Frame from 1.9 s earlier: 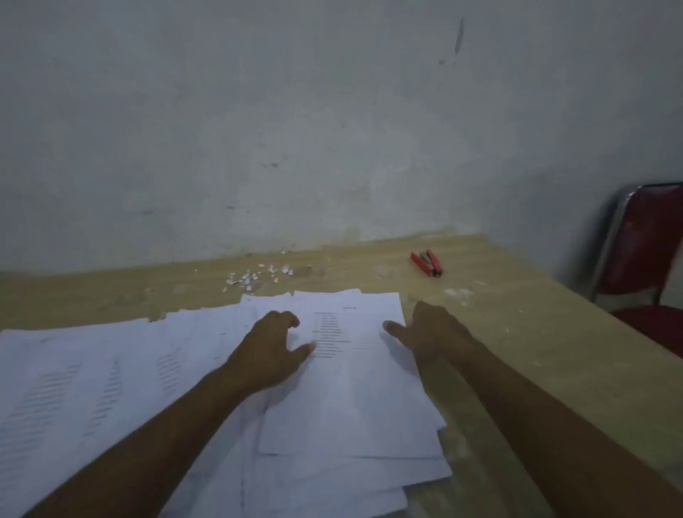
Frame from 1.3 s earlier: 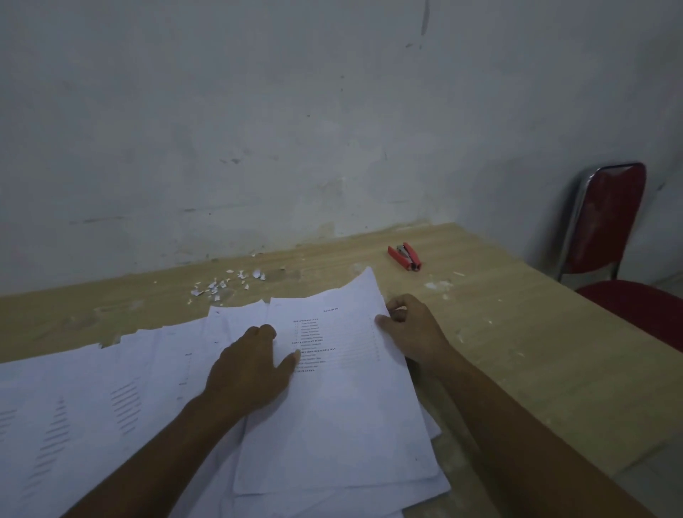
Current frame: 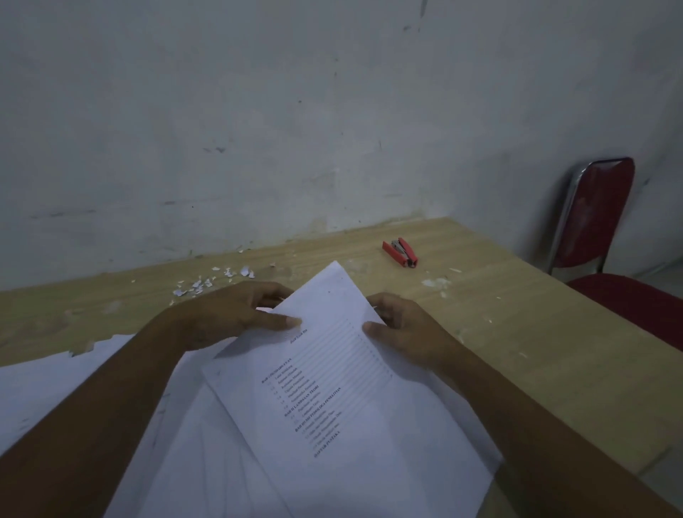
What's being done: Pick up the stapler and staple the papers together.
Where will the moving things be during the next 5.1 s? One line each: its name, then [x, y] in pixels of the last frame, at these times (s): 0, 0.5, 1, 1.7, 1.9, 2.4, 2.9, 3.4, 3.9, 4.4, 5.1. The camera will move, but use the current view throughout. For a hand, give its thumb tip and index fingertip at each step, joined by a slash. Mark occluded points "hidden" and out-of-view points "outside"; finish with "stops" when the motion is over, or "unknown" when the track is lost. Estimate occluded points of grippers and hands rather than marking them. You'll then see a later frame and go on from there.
red stapler: [400, 252] [400, 252] [400, 252] [386, 246] [371, 255] [348, 269] [355, 283] [337, 294] [333, 293] [332, 292] [376, 273]
paper set with contents page: [347, 406] [349, 411] [367, 415] [362, 408] [357, 411] [347, 418] [344, 420] [344, 418] [343, 417] [344, 417] [349, 416]
left hand: [300, 321]/[307, 308] [317, 307]/[307, 331] [313, 315]/[319, 319] [311, 317]/[306, 305] [313, 318]/[307, 305] [313, 320]/[320, 320] [316, 321]/[326, 325] [316, 320]/[328, 330] [315, 320]/[327, 330] [317, 321]/[324, 336] [316, 320]/[326, 315]
right hand: [367, 324]/[357, 311] [346, 313]/[343, 316] [372, 265]/[377, 266] [380, 249]/[395, 241] [371, 247]/[378, 249] [355, 251]/[357, 262] [362, 254]/[358, 264] [348, 244]/[335, 281] [348, 246]/[339, 284] [347, 248]/[336, 283] [368, 269]/[383, 268]

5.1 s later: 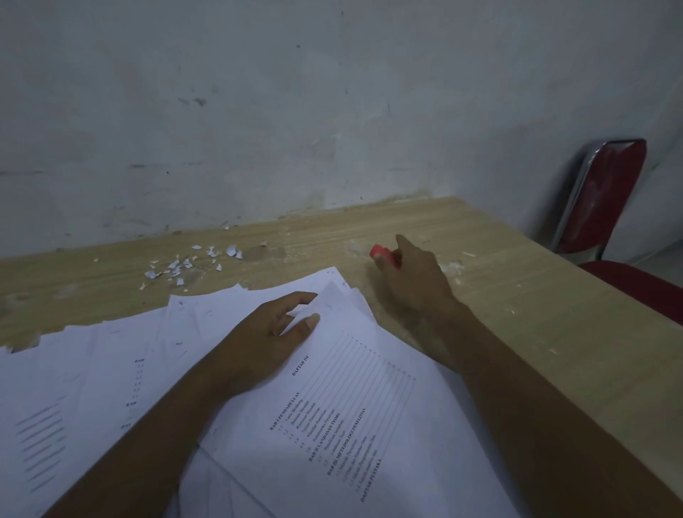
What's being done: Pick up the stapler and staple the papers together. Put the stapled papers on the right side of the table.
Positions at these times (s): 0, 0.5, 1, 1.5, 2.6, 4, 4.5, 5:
red stapler: [385, 255] [395, 274] stops
paper set with contents page: [363, 433] [362, 429] [359, 430] [359, 436] [358, 409] [460, 230] [458, 233] [471, 232]
left hand: [319, 311]/[332, 305] [318, 313]/[331, 305] [325, 317]/[329, 310] [324, 321]/[329, 323] [313, 275]/[308, 304] [438, 237]/[438, 241] [456, 238]/[437, 240] [404, 255]/[391, 261]
right hand: [377, 251]/[392, 250] [371, 258]/[367, 265] [350, 299]/[341, 316] [341, 343]/[339, 325] [361, 323]/[361, 318] [514, 233]/[512, 221] [513, 237]/[517, 237] [444, 252]/[447, 248]

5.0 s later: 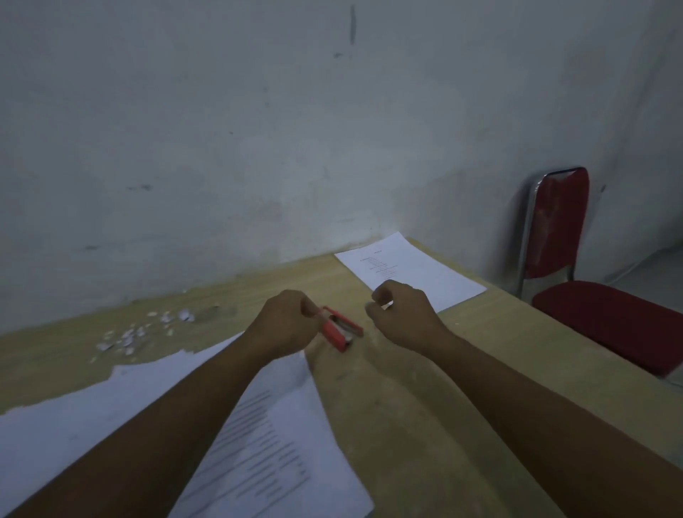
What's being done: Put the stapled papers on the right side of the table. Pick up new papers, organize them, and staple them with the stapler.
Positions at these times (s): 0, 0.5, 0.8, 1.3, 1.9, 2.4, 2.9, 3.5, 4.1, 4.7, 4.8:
red stapler: [338, 328] [338, 328] [338, 328] [338, 328] [338, 328] [338, 328] [338, 328] [338, 328] [320, 317] [306, 295] [297, 309]
paper set with preface page: [267, 443] [267, 443] [260, 456] [231, 393] [195, 326] [205, 343] [281, 414] [288, 478] [303, 486] [309, 482] [308, 482]
left hand: [327, 310]/[317, 317] [187, 408]/[145, 370] [185, 409]/[139, 372] [135, 351]/[92, 342] [30, 284]/[96, 297] [96, 326]/[122, 328] [3, 307]/[125, 330] [192, 363]/[168, 406] [189, 380]/[202, 396] [196, 380]/[202, 390] [196, 380]/[200, 389]
right hand: [366, 303]/[373, 298] [251, 390]/[287, 353] [246, 396]/[275, 376] [258, 351]/[261, 334] [256, 280]/[260, 251] [270, 319]/[260, 307] [307, 346]/[297, 340] [276, 383]/[283, 389] [309, 317]/[327, 307] [304, 288]/[313, 314] [296, 278]/[294, 304]

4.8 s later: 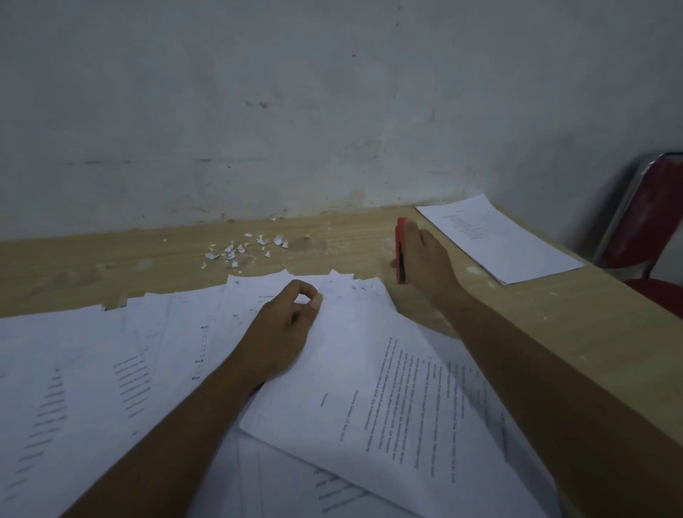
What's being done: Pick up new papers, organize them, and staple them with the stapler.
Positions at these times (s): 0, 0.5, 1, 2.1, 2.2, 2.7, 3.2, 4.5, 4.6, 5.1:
red stapler: [401, 250] [347, 257] [329, 256] [387, 286] [389, 287] [396, 295] [398, 290] [378, 240] [381, 242] [387, 246]
paper set with preface page: [400, 406] [392, 400] [387, 404] [396, 408] [396, 409] [399, 416] [399, 417] [404, 397] [402, 400] [420, 371]
left hand: [318, 296]/[319, 305] [321, 294]/[323, 314] [318, 295]/[316, 320] [325, 297]/[333, 294] [331, 299]/[339, 300] [333, 314]/[339, 316] [326, 302]/[335, 317] [324, 300]/[326, 323] [321, 297]/[322, 318] [333, 233]/[339, 254]
right hand: [411, 218]/[397, 244] [361, 219]/[340, 254] [346, 225]/[325, 264] [361, 287]/[368, 290] [364, 284]/[370, 294] [366, 321]/[374, 298] [375, 290]/[381, 304] [371, 235]/[392, 239] [376, 232]/[386, 241] [436, 305]/[426, 302]

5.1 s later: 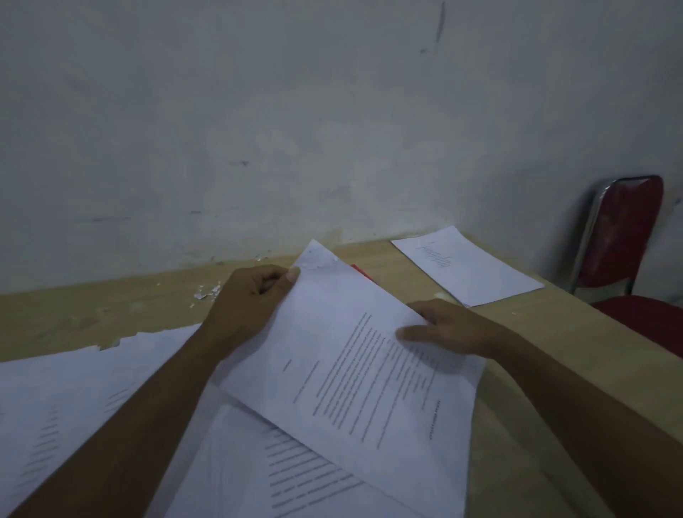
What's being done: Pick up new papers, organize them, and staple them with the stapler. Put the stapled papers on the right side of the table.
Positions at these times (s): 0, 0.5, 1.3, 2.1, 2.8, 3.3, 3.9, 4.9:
paper set with preface page: [357, 379] [437, 294] [459, 276] [456, 268] [469, 266] stops
paper set with dense paragraphs: [304, 470] [304, 470] [304, 470] [304, 470] [304, 470] [308, 420] [215, 334] [317, 392]
left hand: [295, 269]/[302, 286] [369, 261]/[377, 271] [428, 282]/[432, 288] [442, 270]/[439, 274] [285, 335]/[272, 328] [258, 345]/[218, 314] [211, 239]/[236, 249] [209, 273]/[222, 278]
right hand: [394, 327]/[387, 325] [491, 283]/[483, 285] [497, 257]/[500, 253] [495, 257]/[503, 253] [331, 337]/[347, 312] [333, 308]/[335, 305] [344, 212]/[336, 201] [368, 328]/[350, 312]

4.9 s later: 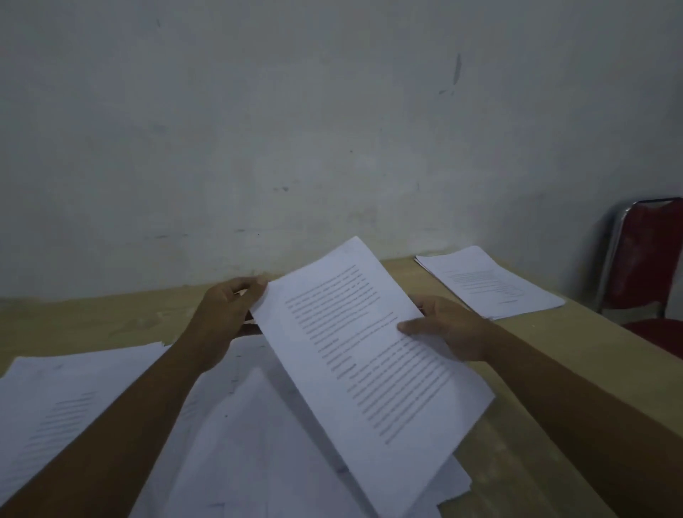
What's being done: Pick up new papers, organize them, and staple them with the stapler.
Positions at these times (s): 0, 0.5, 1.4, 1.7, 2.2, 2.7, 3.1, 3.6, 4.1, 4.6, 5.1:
red stapler: [385, 293] [385, 293] [372, 284] [369, 283] [339, 308] [335, 305] [336, 307] [381, 295] [391, 301] [377, 293] [381, 297]
paper set with dense paragraphs: [368, 358] [382, 421] [400, 444] [402, 437] [404, 443] [403, 444] [404, 443] [399, 440] [393, 442] stops
left hand: [265, 279]/[274, 284] [313, 326]/[317, 335] [321, 340]/[321, 338] [322, 341]/[324, 339] [323, 342]/[323, 337] [323, 342]/[324, 337] [323, 342]/[322, 336] [323, 343]/[324, 337] [323, 343]/[325, 335] [322, 343]/[324, 332] [325, 349]/[329, 338]
right hand: [397, 330]/[380, 317] [385, 329]/[386, 337] [367, 283]/[383, 285] [375, 262]/[367, 283] [346, 276]/[335, 309] [346, 275]/[336, 306] [346, 276]/[335, 307] [362, 296]/[369, 299] [384, 305]/[404, 297] [372, 291]/[384, 296] [363, 320]/[356, 334]

